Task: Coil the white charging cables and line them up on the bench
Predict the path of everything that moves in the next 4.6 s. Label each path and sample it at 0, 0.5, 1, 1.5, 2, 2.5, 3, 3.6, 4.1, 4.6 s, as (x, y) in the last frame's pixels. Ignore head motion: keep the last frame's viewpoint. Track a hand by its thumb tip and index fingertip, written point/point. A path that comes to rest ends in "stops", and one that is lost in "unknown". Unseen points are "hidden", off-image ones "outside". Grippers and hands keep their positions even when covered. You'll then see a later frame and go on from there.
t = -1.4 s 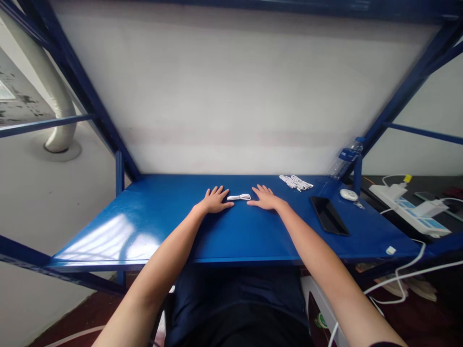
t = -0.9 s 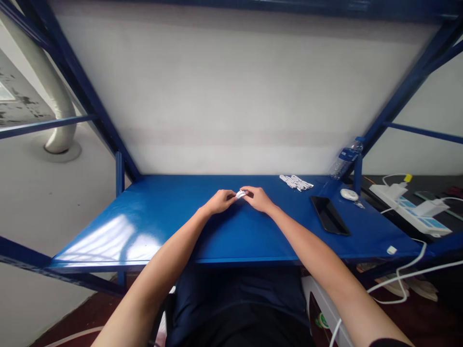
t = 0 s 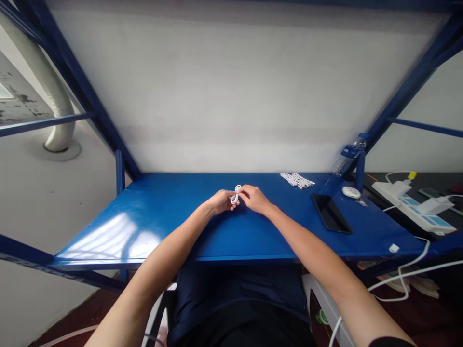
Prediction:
white charging cable: (236, 195) (240, 186) (238, 190) (238, 190) (237, 189) (223, 191) (201, 186) (193, 191) stops
white charging cable: (294, 180) (294, 180) (294, 180) (294, 180) (294, 180) (294, 180) (291, 179) (234, 191) (237, 193) (239, 196)
left hand: (238, 193)/(238, 197) (240, 190)/(237, 190) (240, 188)/(238, 189) (240, 187)/(237, 185) (239, 190)/(238, 185) (223, 195)/(225, 190) (203, 190)/(196, 188) (235, 184)/(237, 186) (242, 192)/(242, 196) (243, 194)/(241, 200)
right hand: (240, 193)/(238, 196) (237, 191)/(237, 190) (238, 190)/(239, 191) (238, 190)/(241, 192) (239, 190)/(237, 190) (260, 181)/(261, 184) (291, 183)/(294, 180) (241, 190)/(240, 195) (241, 195)/(243, 196) (246, 196)/(243, 198)

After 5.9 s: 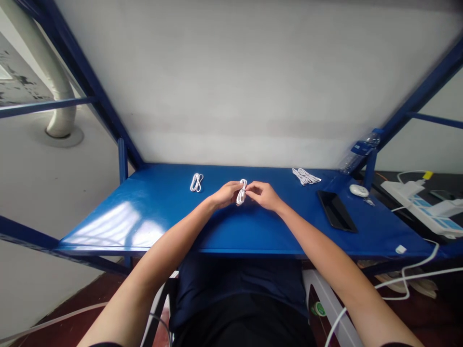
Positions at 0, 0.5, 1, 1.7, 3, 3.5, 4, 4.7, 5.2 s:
white charging cable: (242, 192) (245, 194) (245, 190) (248, 185) (207, 182) (204, 182) stops
white charging cable: (303, 177) (303, 177) (303, 177) (303, 177) (303, 177) (296, 169) (242, 182) (245, 187) (243, 189)
left hand: (248, 183)/(247, 190) (252, 183)/(252, 197) (250, 180)/(248, 192) (249, 184)/(250, 188) (224, 185)/(219, 174) (205, 179)/(204, 171) (245, 180)/(248, 183) (248, 184)/(244, 188) (245, 182)/(244, 192)
right hand: (247, 192)/(245, 193) (250, 194)/(251, 194) (249, 191)/(251, 190) (251, 183)/(251, 184) (309, 184)/(308, 182) (296, 174)/(296, 174) (244, 183)/(242, 187) (245, 188)/(244, 187) (247, 191)/(242, 192)

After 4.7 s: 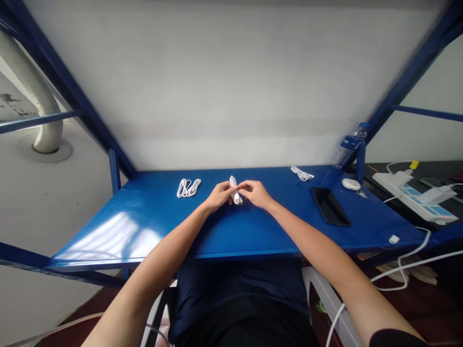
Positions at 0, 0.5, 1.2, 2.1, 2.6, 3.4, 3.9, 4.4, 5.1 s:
white charging cable: (235, 190) (234, 192) (227, 183) (209, 188) (206, 188) (201, 188) stops
white charging cable: (301, 174) (301, 174) (301, 174) (301, 174) (288, 167) (240, 188) (237, 187) stops
left hand: (240, 186)/(237, 190) (237, 184)/(237, 194) (229, 176)/(233, 182) (213, 187)/(204, 182) (215, 174)/(213, 175) (240, 194)/(239, 194) (242, 190)/(239, 191) (238, 185)/(240, 189) (239, 184)/(240, 187)
right hand: (238, 190)/(237, 189) (240, 193)/(235, 194) (243, 186)/(241, 188) (306, 179)/(304, 177) (285, 172)/(285, 174) (239, 189)/(241, 191) stops

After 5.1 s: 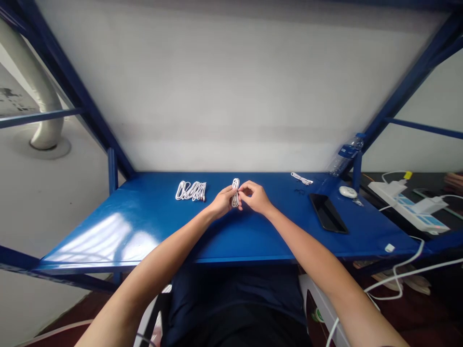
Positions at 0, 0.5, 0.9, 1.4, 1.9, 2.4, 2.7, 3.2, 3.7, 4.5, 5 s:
white charging cable: (235, 193) (235, 190) (211, 189) (209, 190) stops
white charging cable: (302, 178) (302, 178) (302, 178) (296, 174) (222, 186) (233, 188) (234, 192) (236, 194) (242, 192) (232, 187) (234, 187)
left hand: (239, 188)/(239, 192) (236, 194)/(233, 196) (212, 190)/(212, 191) (211, 185)/(209, 180) (236, 185)/(236, 193) (239, 189)/(236, 196) (241, 193)/(238, 201) (242, 196)/(239, 202) (242, 198)/(242, 201) (238, 186)/(236, 193) (239, 185)/(237, 194)
right hand: (240, 192)/(240, 193) (251, 183)/(251, 184) (299, 186)/(298, 186) (301, 179)/(300, 179) (235, 191)/(235, 196) (242, 192)/(243, 193) (244, 190)/(246, 192) (245, 194)/(247, 199) (243, 196)/(245, 198) (238, 192)/(237, 195) (241, 189)/(243, 193)

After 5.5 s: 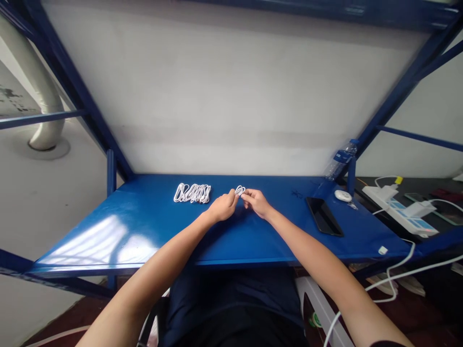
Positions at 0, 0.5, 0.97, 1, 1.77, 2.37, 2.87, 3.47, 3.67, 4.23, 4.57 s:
white charging cable: (239, 193) (242, 197) (241, 198) (241, 198) (236, 193) (235, 195) (210, 190) (205, 188) (201, 187) (200, 190) (200, 190)
left hand: (238, 196)/(236, 200) (239, 202)/(237, 201) (237, 205)/(237, 203) (237, 205)/(237, 203) (235, 198)/(235, 200) (233, 201)/(232, 200) (214, 192)/(212, 189) (211, 187)/(208, 182) (205, 186)/(202, 182) (227, 194)/(224, 184) (230, 198)/(226, 190)
right hand: (240, 196)/(241, 198) (242, 201)/(242, 201) (242, 203)/(241, 202) (241, 203)/(240, 202) (239, 198)/(238, 201) (264, 178)/(263, 182) (300, 190)/(299, 192) (285, 191)/(288, 184) (285, 187)/(287, 181) (248, 192)/(253, 185) (245, 196)/(248, 188)

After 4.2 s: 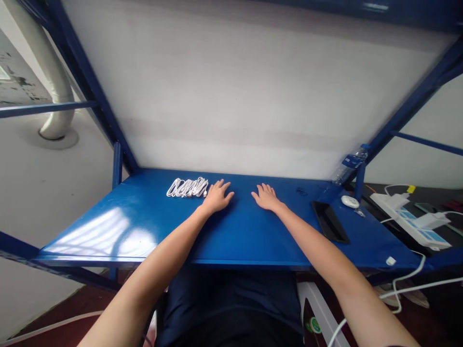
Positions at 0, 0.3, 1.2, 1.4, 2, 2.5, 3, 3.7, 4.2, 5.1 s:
white charging cable: (204, 188) (204, 188) (204, 188) (204, 188) (206, 184) (208, 187) (226, 193) (242, 201) stops
right hand: (252, 192)/(257, 185) (249, 196)/(252, 188) (249, 196)/(252, 188) (249, 196)/(252, 188) (249, 197)/(252, 188) (249, 196)/(252, 188) (249, 197)/(252, 188) (244, 199)/(241, 201) (243, 200)/(243, 202) (245, 200)/(243, 195)

